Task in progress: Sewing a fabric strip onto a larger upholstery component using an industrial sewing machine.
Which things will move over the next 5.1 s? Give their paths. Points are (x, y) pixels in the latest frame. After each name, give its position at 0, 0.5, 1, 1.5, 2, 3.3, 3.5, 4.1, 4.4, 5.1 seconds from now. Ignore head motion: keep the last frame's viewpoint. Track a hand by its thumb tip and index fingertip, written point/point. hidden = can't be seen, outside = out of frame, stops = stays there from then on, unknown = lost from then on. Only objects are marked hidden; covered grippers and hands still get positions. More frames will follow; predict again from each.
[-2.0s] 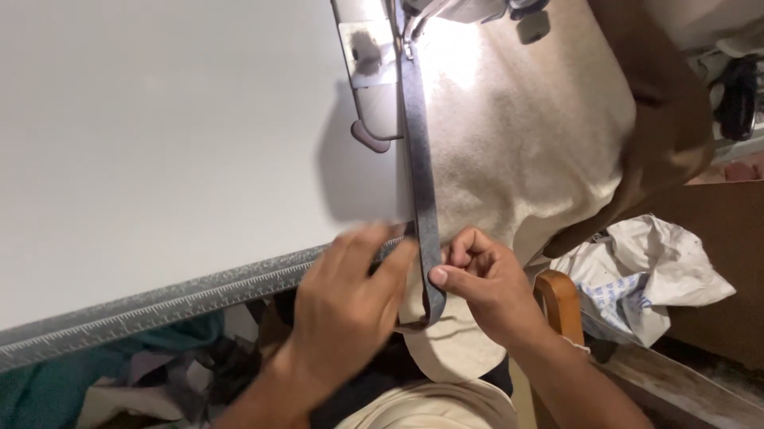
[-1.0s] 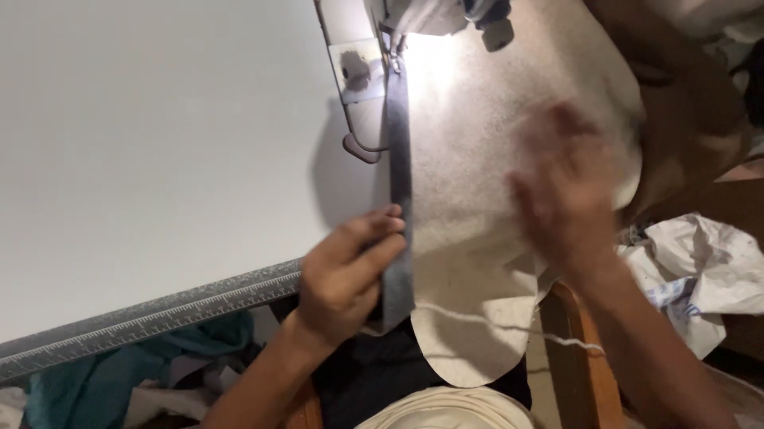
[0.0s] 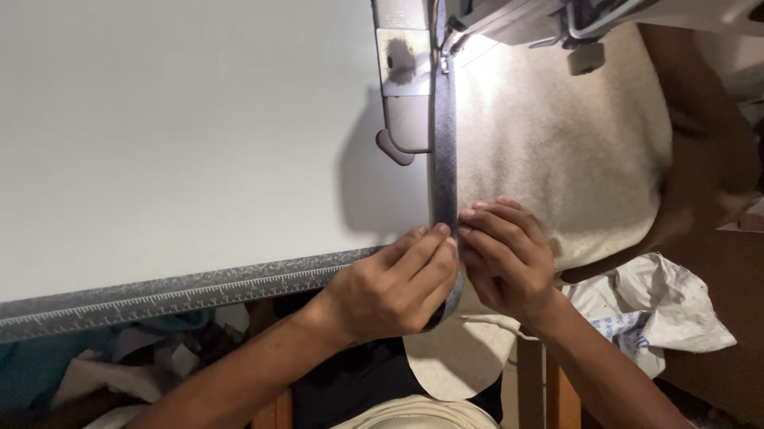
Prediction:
grey fabric strip: (445, 191) (464, 196) (472, 189) (469, 184) (470, 162) (445, 194) (438, 195) (398, 237) (435, 292) (446, 253)
beige and brown upholstery piece: (567, 155) (591, 170) (599, 179) (597, 176) (602, 174) (582, 231) (607, 158) (576, 184) stops
white piping cord: (499, 324) (499, 324) (499, 324) (499, 324) (499, 324) (499, 324) (499, 324) (467, 313) (541, 425) (507, 398)
left hand: (446, 270)/(447, 251) (414, 121)/(416, 114) outside (457, 28)/(454, 16) (457, 3)/outside outside outside (371, 384)/(358, 370) outside (483, 390)/(451, 406)
right hand: (465, 244)/(465, 229) (480, 233)/(467, 214) (492, 234)/(477, 218) (487, 234)/(472, 216) (489, 210)/(473, 186) (494, 128)/(463, 104) (489, 126)/(463, 101) (491, 352)/(481, 309) (463, 375)/(423, 356) (501, 315)/(487, 302)

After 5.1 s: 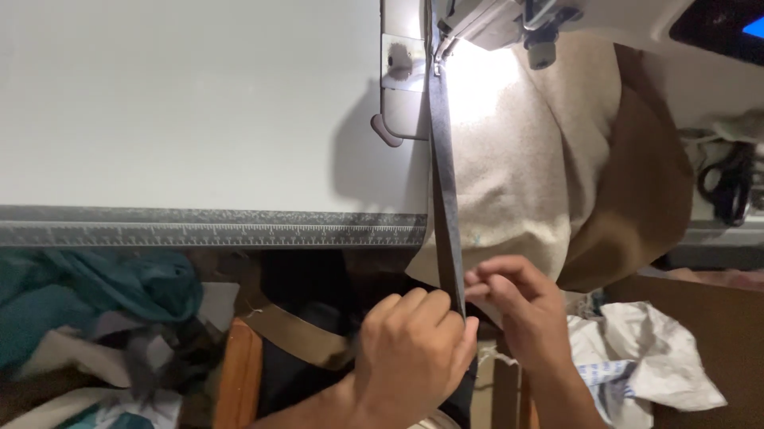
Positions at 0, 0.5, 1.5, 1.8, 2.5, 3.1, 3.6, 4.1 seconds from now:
grey fabric strip: (446, 214) (445, 201) (453, 175) (451, 180) (452, 174) (456, 179) (461, 172) (463, 161)
beige and brown upholstery piece: (561, 161) (561, 161) (563, 160) (561, 160) (563, 159) (578, 177) (580, 181) (581, 186)
white piping cord: (499, 356) (484, 339) (501, 299) (505, 288) stops
left hand: (477, 327)/(447, 343) (464, 323)/(438, 314) (459, 250)/(463, 235) (456, 259)/(459, 239) (455, 257)/(457, 238) (439, 16)/outside (455, 38)/(469, 21) (455, 27)/(451, 13)
right hand: (495, 282)/(483, 272) (459, 277)/(479, 273) (462, 236)/(467, 206) (463, 235)/(468, 208) (470, 220)/(456, 195) (471, 226)/(459, 205) (477, 231)/(462, 207) (482, 221)/(465, 191)

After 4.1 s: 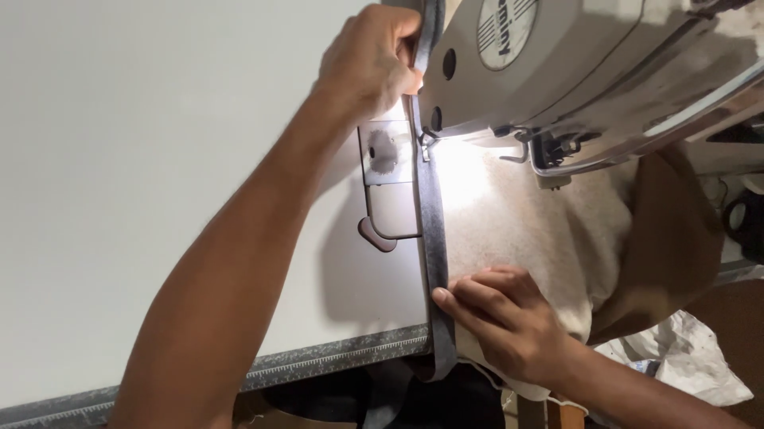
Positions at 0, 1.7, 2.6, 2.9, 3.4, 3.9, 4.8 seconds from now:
grey fabric strip: (436, 256) (430, 280) (428, 345) (422, 329) (418, 313) (423, 303) (437, 279)
beige and brown upholstery piece: (573, 232) (562, 212) (562, 212) (562, 212) (562, 212) (562, 212) (560, 230)
white piping cord: (492, 380) (492, 380) outside outside outside (452, 419) (472, 385)
left hand: (415, 82)/(409, 70) (346, 87)/(325, 54) outside outside outside outside (425, 365)/(439, 340)
right hand: (464, 313)/(441, 288) (493, 285)/(483, 241) outside/(438, 428) outside outside (445, 364)/(453, 353) (462, 343)/(464, 319)

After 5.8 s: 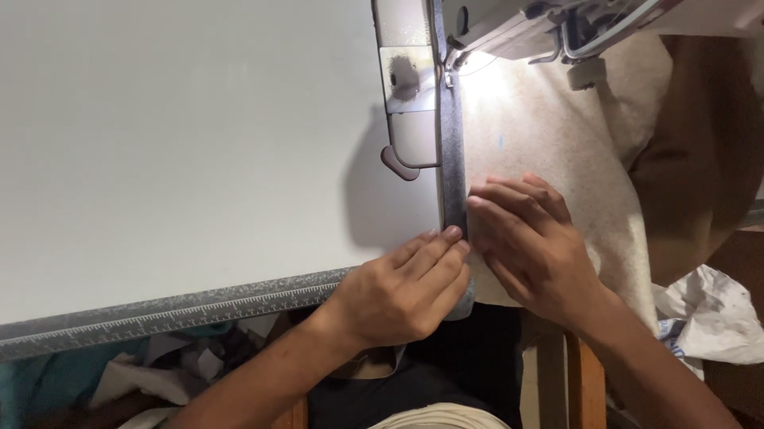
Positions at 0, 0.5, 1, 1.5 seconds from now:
grey fabric strip: (454, 197) (472, 200) stops
beige and brown upholstery piece: (591, 173) (614, 183) (620, 182) (622, 187)
left hand: (456, 282)/(455, 260) (415, 104)/(410, 122) outside (463, 26)/(458, 2)
right hand: (480, 248)/(474, 200) (492, 237)/(472, 212) (499, 245)/(475, 219) (488, 237)/(472, 215)

